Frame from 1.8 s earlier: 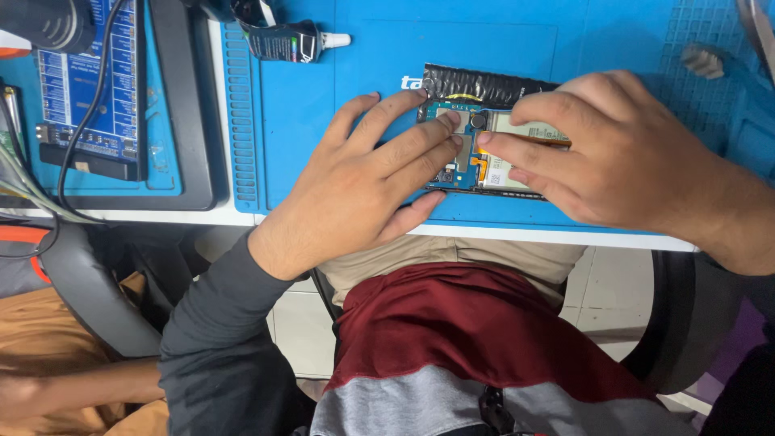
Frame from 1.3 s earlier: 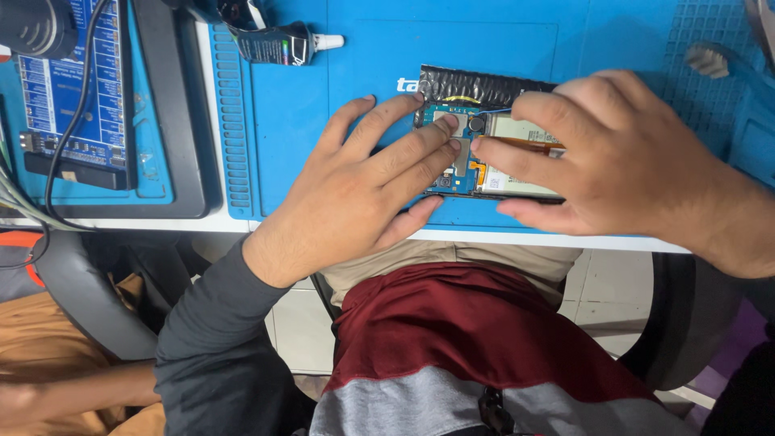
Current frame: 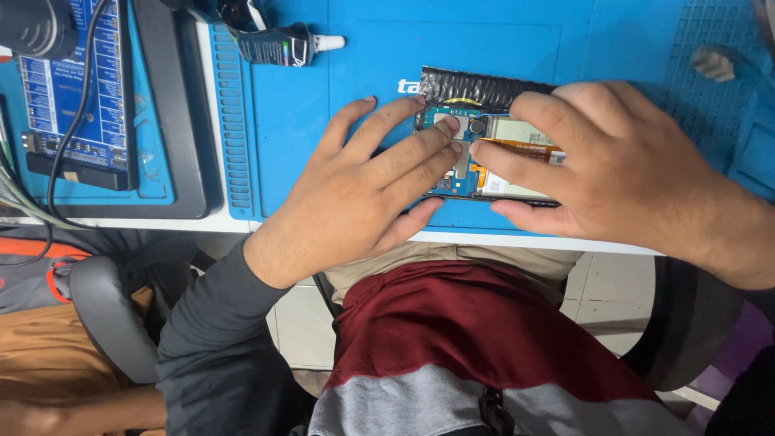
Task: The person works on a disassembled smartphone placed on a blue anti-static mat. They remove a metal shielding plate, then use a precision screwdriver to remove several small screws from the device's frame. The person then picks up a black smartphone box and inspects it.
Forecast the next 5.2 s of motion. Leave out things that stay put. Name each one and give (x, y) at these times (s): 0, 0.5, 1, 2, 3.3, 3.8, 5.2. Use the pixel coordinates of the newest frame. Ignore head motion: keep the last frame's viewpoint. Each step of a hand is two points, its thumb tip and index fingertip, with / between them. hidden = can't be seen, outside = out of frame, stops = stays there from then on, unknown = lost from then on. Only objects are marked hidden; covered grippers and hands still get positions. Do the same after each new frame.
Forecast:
right hand: (507, 200)/(486, 149) (515, 199)/(489, 154) (605, 191)/(615, 167) (519, 217)/(486, 159) (503, 213)/(484, 164) (502, 217)/(485, 178) (508, 211)/(487, 180)

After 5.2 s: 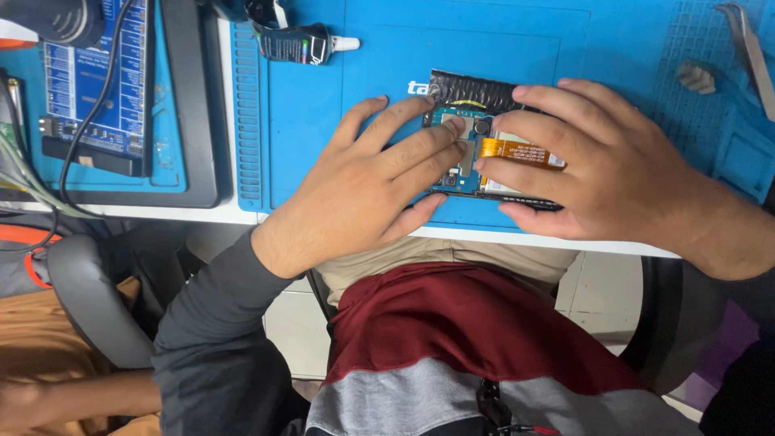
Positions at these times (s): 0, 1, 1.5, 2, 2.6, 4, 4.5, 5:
black motherboard shield plate: hidden hidden hidden (532, 62) (466, 152) (458, 156) (455, 161) (437, 152)
left hand: (441, 199)/(456, 154) (435, 209)/(456, 159) (425, 207)/(438, 159) (358, 147)/(371, 143) (411, 184)/(420, 137) (441, 197)/(449, 111) (441, 212)/(449, 114) (435, 207)/(425, 107)

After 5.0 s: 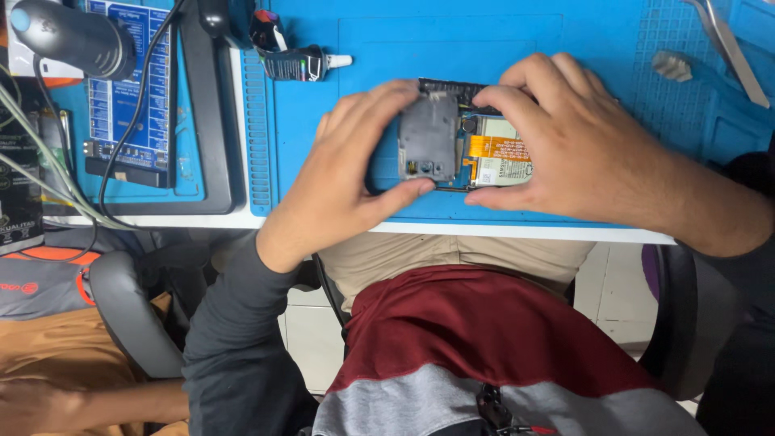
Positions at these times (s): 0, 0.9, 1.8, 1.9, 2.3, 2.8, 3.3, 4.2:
black motherboard shield plate: (427, 138) (440, 152) (441, 143) (441, 146) (437, 127) (438, 129) (436, 134) (423, 137)
left hand: (430, 192)/(412, 96) (439, 196)/(436, 124) (443, 194)/(431, 121) (442, 193)/(431, 120) (440, 182)/(422, 111) (436, 182)/(418, 110) (435, 185)/(414, 112) (423, 193)/(403, 117)
right hand: (481, 206)/(487, 99) (479, 210)/(481, 101) (504, 116)/(496, 99) (499, 111)/(495, 97) (524, 110)/(503, 84) (588, 118)/(568, 114) (593, 122)/(600, 124) (502, 107)/(512, 108)

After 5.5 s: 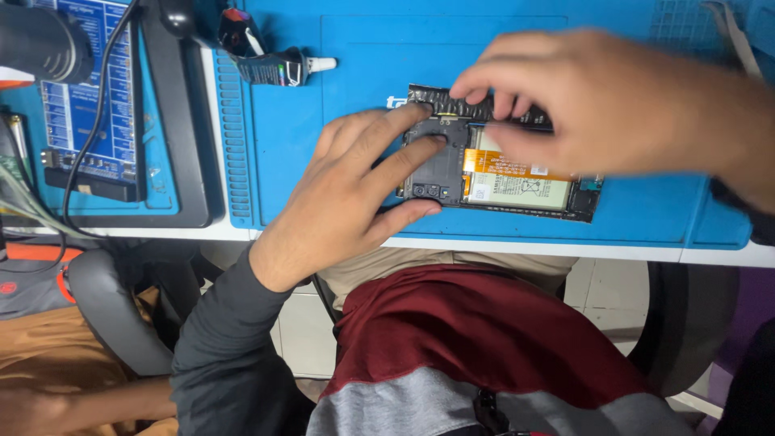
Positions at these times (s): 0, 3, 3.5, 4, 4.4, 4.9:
black motherboard shield plate: (436, 161) (435, 177) stops
narrow black speaker cover: hidden hidden (622, 78) (583, 133) (590, 150) (557, 153)
left hand: (436, 214)/(436, 145) (435, 217)/(445, 134) (445, 209)/(448, 126) (443, 209)/(443, 124) (413, 203)/(412, 130) (417, 207)/(420, 130)
right hand: (485, 152)/(459, 91) outside (671, 45)/(644, 34) (615, 155)/(616, 129) (630, 179)/(607, 160) (586, 189)/(583, 129)

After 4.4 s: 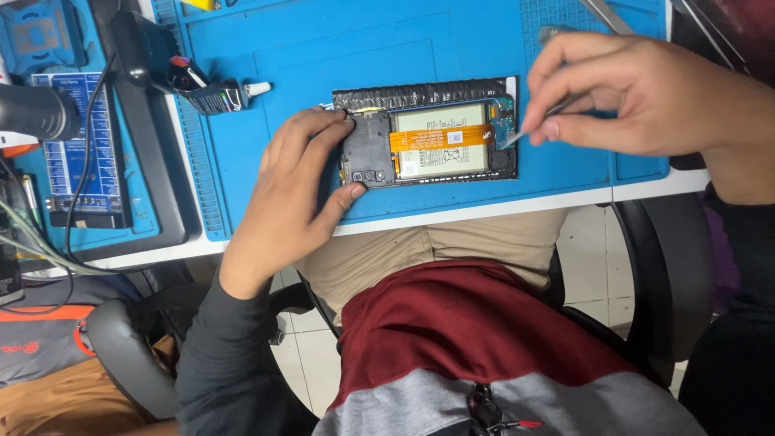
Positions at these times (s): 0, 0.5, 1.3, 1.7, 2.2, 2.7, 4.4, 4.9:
narrow black speaker cover: (533, 125) (500, 132) (503, 139) (502, 136) (502, 138) (503, 142) (487, 149) (487, 149)
left hand: (361, 190)/(345, 124) (364, 191)/(347, 120) (487, 183)/(481, 128) (490, 188)/(483, 114) (489, 185)/(489, 127) (497, 183)/(491, 144) unknown
right hand: (552, 136)/(527, 122) (514, 151)/(499, 100) (506, 139)/(494, 97) (512, 120)/(498, 93) (504, 121)/(498, 95) (505, 157)/(507, 110) (650, 69)/(656, 36) (494, 210)/(495, 92)

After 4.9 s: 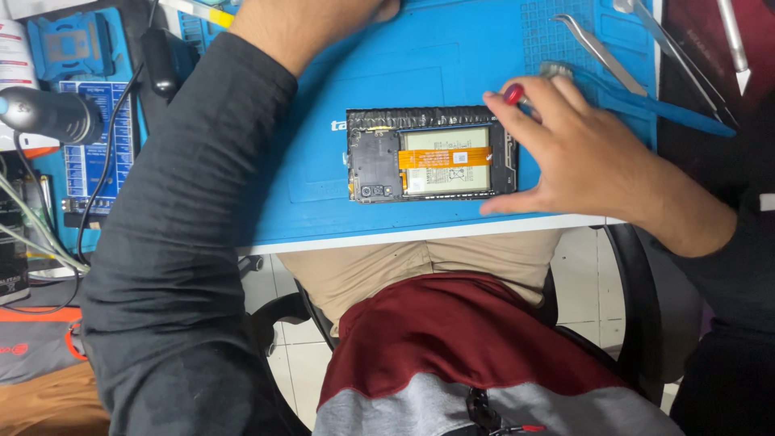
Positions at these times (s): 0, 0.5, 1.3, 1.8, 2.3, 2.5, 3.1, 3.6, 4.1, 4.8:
silver precision screwdriver with red cap: (521, 102) (544, 65) (706, 17) (658, 6) outside outside (554, 5) (551, 27) (548, 54) (561, 91)
blue toothbrush and curved metal tweezers: (632, 90) (645, 69) (661, 45) (704, 34) (739, 29) stops
tiny screw: hidden hidden hidden hidden (467, 65) (473, 73) (474, 66) (489, 84) (496, 116) (498, 117)
right hand: (492, 214)/(495, 102) (507, 166)/(517, 67) (654, 56)/(673, 28) outside (538, 16)/outside (547, 21)/outside (533, 23)/outside (525, 52)/outside (519, 91)/outside (533, 124)/(532, 89)

